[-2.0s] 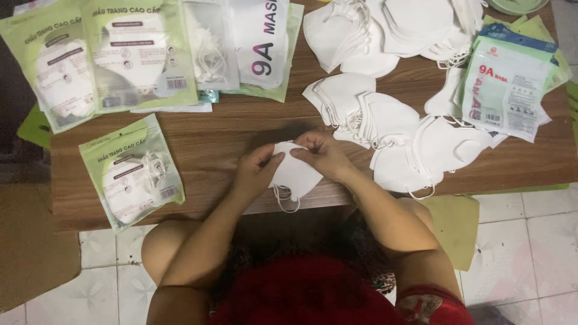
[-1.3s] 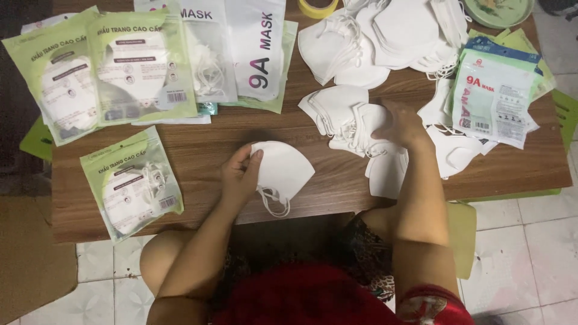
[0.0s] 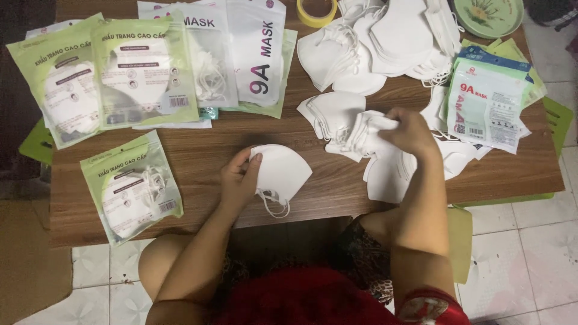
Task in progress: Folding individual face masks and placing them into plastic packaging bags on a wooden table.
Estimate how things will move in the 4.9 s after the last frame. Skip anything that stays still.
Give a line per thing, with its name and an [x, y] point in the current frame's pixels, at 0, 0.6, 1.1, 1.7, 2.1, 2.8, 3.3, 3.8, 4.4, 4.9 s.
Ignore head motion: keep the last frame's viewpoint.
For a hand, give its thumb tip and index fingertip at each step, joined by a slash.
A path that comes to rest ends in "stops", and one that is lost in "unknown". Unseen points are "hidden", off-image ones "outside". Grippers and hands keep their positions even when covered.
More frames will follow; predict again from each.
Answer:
stack of folded white masks: [282, 172] [282, 171] [283, 172] [283, 172] [279, 166] [284, 180] [289, 180] [281, 168] [281, 176] [290, 185]
small pile of white masks: [370, 134] [332, 127] [349, 128] [344, 134] stops
single white folded mask: hidden hidden hidden [363, 130] [347, 138] [294, 181] [293, 182] [282, 170] hidden hidden
single white folded mask: hidden hidden hidden hidden hidden [349, 144] [349, 144] [344, 149] [304, 181] [296, 186]
left hand: [256, 155]/[258, 146] [258, 156]/[261, 148] [260, 156]/[263, 149] [261, 156]/[263, 149] [260, 154]/[262, 149] [270, 161]/[275, 158] [277, 165]/[278, 161] [260, 154]/[262, 149] [273, 161]/[278, 156] [277, 165]/[285, 163]
right hand: [380, 136]/[384, 123] [340, 131]/[341, 104] [364, 128]/[371, 109] [362, 129]/[366, 118] [349, 136]/[355, 120] [291, 172]/[293, 167] [292, 167]/[294, 163] [356, 141]/[370, 123] [301, 171]/[302, 162] [291, 170]/[295, 165]

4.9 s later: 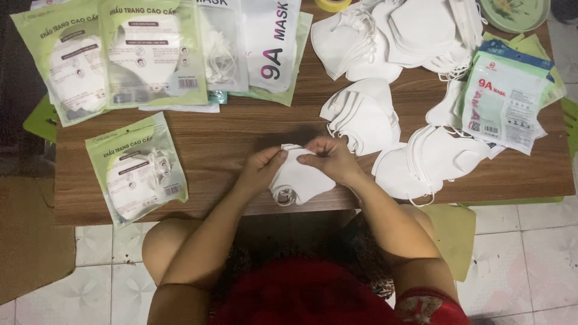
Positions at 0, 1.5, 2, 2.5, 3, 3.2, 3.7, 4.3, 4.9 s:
stack of folded white masks: [296, 175] [289, 159] [287, 159] [285, 159] [282, 157] [278, 159] [291, 168] [290, 167] [297, 171]
single white folded mask: [303, 176] [290, 161] [287, 161] [285, 161] [282, 159] [277, 160] hidden hidden hidden
single white folded mask: [372, 126] [367, 128] [365, 128] [367, 128] [348, 140] [317, 163] [296, 172] [291, 168] [297, 173]
left hand: [284, 154]/[292, 152] [272, 146]/[274, 140] [270, 146]/[273, 139] [268, 147]/[271, 139] [267, 146]/[270, 138] [269, 147]/[272, 140] [273, 150]/[282, 147] [284, 159]/[284, 142] [284, 161]/[291, 153]
right hand: [298, 160]/[303, 155] [371, 124]/[381, 111] [368, 125]/[373, 117] [370, 125]/[379, 111] [350, 134]/[357, 114] [320, 154]/[322, 138] [297, 158]/[301, 153] [292, 157]/[302, 140] [303, 159]/[305, 150]

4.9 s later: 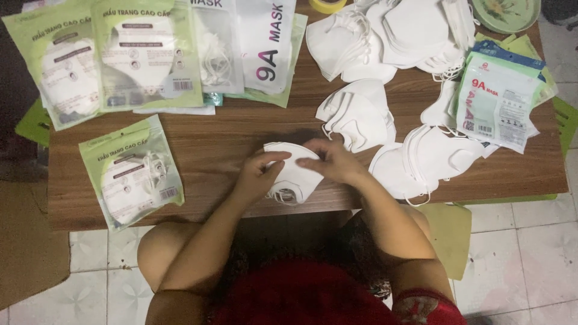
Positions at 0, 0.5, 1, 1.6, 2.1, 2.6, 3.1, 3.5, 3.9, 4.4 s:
stack of folded white masks: [294, 171] [289, 161] [284, 157] [290, 168] [287, 163] [279, 160] [290, 168] [285, 162] stops
fanned pile of white masks: [359, 90] [359, 90] [359, 90] [359, 90] [359, 90] [359, 90] [359, 90] [346, 104] [347, 130] [351, 131]
single white folded mask: [295, 172] [290, 163] [285, 159] hidden hidden hidden hidden hidden hidden hidden
single white folded mask: [366, 125] [360, 127] [348, 134] [297, 171] [289, 166] [278, 163] hidden hidden hidden hidden
single white folded mask: hidden hidden hidden [351, 124] [345, 125] [313, 170] [299, 172] [286, 164] stops
left hand: [282, 161]/[288, 152] [273, 155]/[279, 146] [273, 150]/[276, 144] [279, 153]/[282, 156] [268, 145]/[273, 149] [265, 147]/[272, 149] [278, 151]/[285, 154] [273, 151]/[278, 151] [267, 146]/[271, 147] [268, 147]/[272, 149]
right hand: [300, 159]/[302, 149] [363, 122]/[377, 99] [358, 119]/[361, 115] [303, 150]/[304, 145] [352, 122]/[366, 103] [314, 155]/[315, 149] [295, 160]/[299, 156] [349, 117]/[347, 109] [365, 129]/[366, 109] [357, 127]/[379, 109]

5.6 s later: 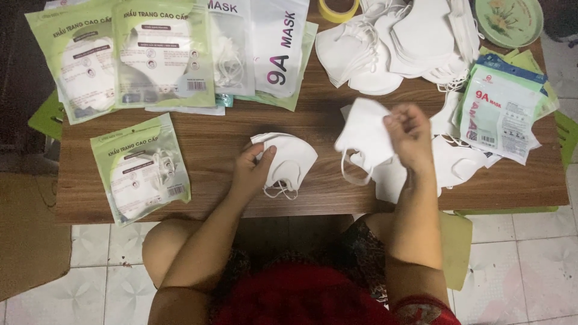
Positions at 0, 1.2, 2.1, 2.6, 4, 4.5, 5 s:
stack of folded white masks: [289, 161] [289, 173] [295, 180] [288, 169] stops
single white folded mask: [366, 134] [291, 171] hidden hidden hidden hidden hidden
left hand: [272, 146]/[277, 148] [274, 149]/[269, 132] [275, 151]/[284, 144] [288, 144]/[268, 139] [271, 148]/[280, 142] stops
right hand: [385, 115]/[388, 111] [296, 177]/[293, 158] [305, 188]/[298, 162] [307, 164]/[305, 135] [308, 165]/[304, 149] [303, 175]/[301, 154] [307, 167]/[303, 154]

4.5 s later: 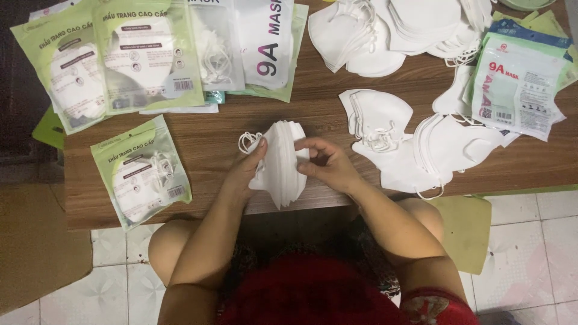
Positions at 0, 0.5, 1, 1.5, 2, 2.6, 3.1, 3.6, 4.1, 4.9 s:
right hand: [298, 168]/[295, 146] [302, 159]/[297, 146] [301, 161]/[298, 144] [301, 156]/[296, 141] [303, 152]/[299, 130] [300, 157]/[297, 131] [299, 161]/[295, 139] [298, 161]/[297, 141] [302, 155]/[296, 139] [303, 152]/[307, 117]

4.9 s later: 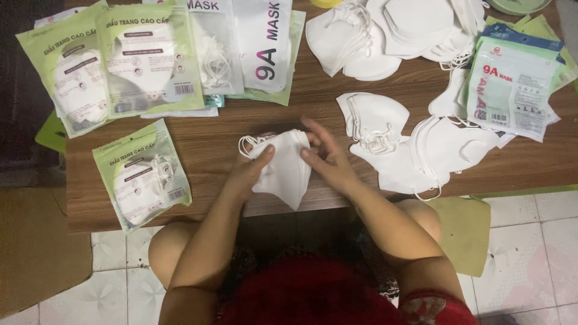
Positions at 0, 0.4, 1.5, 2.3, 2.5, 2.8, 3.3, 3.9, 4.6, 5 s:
stack of folded white masks: [283, 167] [289, 176] [294, 159] [243, 127] [243, 126] [242, 128] [223, 127] [301, 164] [365, 104] [362, 106]
clear 9A mask bag with red print: [510, 89] [510, 89] [510, 89] [515, 88] [515, 87] [502, 60] [300, 139] [277, 150] [266, 158] [263, 156]
left hand: [274, 149]/[275, 138] [293, 173]/[281, 138] [291, 169]/[284, 155] [261, 140]/[257, 139] [261, 140]/[259, 139] [259, 141]/[258, 140] [242, 141]/[247, 141] [293, 183]/[290, 179] [275, 166]/[275, 150] [308, 165]/[292, 129]
right hand: [301, 154]/[305, 120] [295, 180]/[291, 152] [303, 163]/[302, 139] [477, 122]/[488, 110] [483, 117]/[484, 112] [471, 92]/[471, 89] [268, 134]/[267, 127] [299, 175]/[296, 150] [368, 108]/[379, 93] [361, 115]/[373, 97]

